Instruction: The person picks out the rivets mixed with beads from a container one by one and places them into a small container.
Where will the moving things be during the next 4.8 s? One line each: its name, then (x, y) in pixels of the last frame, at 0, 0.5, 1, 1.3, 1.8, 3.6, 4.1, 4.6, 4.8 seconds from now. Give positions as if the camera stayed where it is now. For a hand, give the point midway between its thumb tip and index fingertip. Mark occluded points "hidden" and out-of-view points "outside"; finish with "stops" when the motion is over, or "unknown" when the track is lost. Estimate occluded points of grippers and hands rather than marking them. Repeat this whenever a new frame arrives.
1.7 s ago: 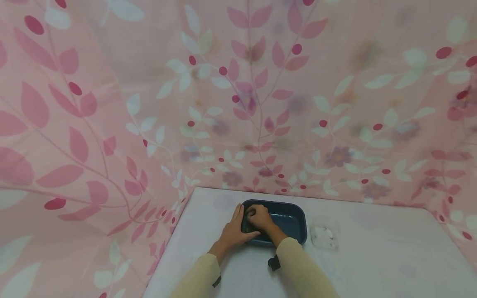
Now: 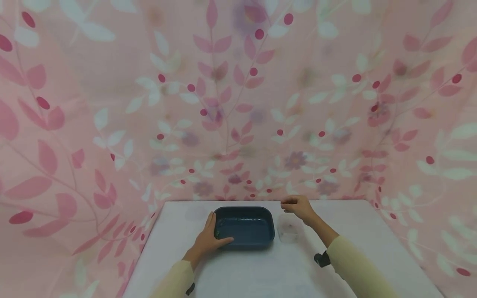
small metal rivet: (282, 207) (291, 214) (285, 219) hidden hidden hidden hidden hidden hidden
right hand: (280, 205) (290, 213) (284, 219) (260, 219) (231, 226) (217, 233) (218, 233) (220, 226) (220, 227)

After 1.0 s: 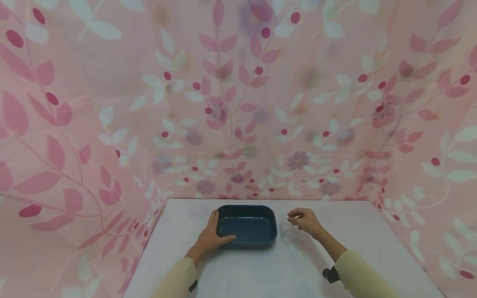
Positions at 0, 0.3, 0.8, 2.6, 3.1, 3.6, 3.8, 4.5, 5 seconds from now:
small metal rivet: hidden hidden hidden hidden hidden (224, 223) (223, 224) (235, 217) (262, 208)
right hand: (287, 219) (262, 218) (234, 224) (219, 232) (220, 231) (223, 224) (223, 225) (234, 217) (261, 207)

